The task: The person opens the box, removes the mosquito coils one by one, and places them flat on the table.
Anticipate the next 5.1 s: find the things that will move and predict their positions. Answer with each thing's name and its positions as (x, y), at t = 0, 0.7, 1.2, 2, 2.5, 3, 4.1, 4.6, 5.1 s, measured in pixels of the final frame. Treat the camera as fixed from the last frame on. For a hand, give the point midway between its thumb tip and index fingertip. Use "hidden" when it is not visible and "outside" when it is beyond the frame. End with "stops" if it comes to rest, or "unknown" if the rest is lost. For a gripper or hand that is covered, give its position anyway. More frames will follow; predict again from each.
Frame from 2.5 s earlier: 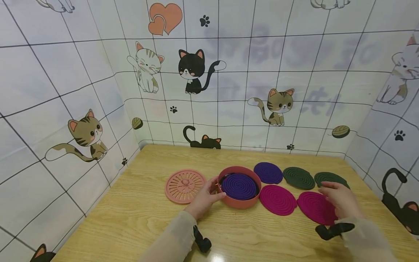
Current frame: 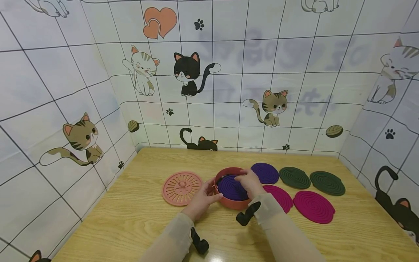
purple mosquito coil: (234, 187) (234, 187) (234, 186) (234, 185) (233, 184) (233, 184) (231, 183) (232, 182) (240, 178)
right hand: (240, 175) (242, 173) (243, 173) (243, 175) (243, 175) (242, 176) (242, 175) (242, 175) (254, 172)

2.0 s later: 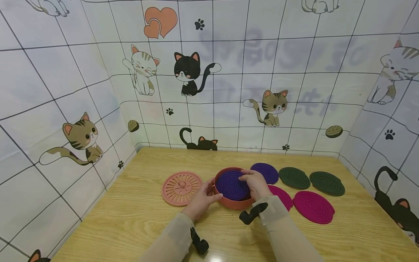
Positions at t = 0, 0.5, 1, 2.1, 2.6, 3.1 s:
purple mosquito coil: (234, 185) (233, 184) (233, 184) (231, 183) (231, 182) (240, 178)
right hand: (243, 175) (243, 175) (242, 176) (242, 175) (242, 175) (254, 172)

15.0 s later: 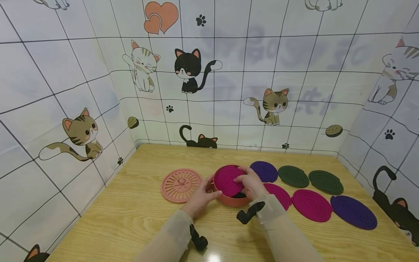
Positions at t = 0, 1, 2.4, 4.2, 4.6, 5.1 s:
magenta mosquito coil: (230, 180) (235, 177) (262, 186) (299, 234) stops
right hand: (239, 174) (246, 171) (274, 182) (296, 224) (299, 222) (301, 221)

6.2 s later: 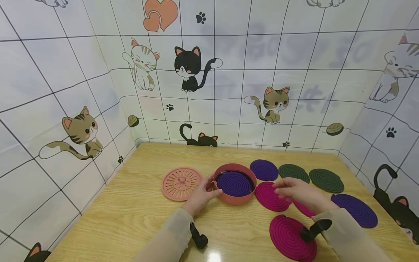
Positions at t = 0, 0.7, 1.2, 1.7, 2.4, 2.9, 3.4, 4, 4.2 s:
right hand: (278, 189) (250, 169) (244, 167) (243, 169) (242, 170) (242, 170) (243, 167) stops

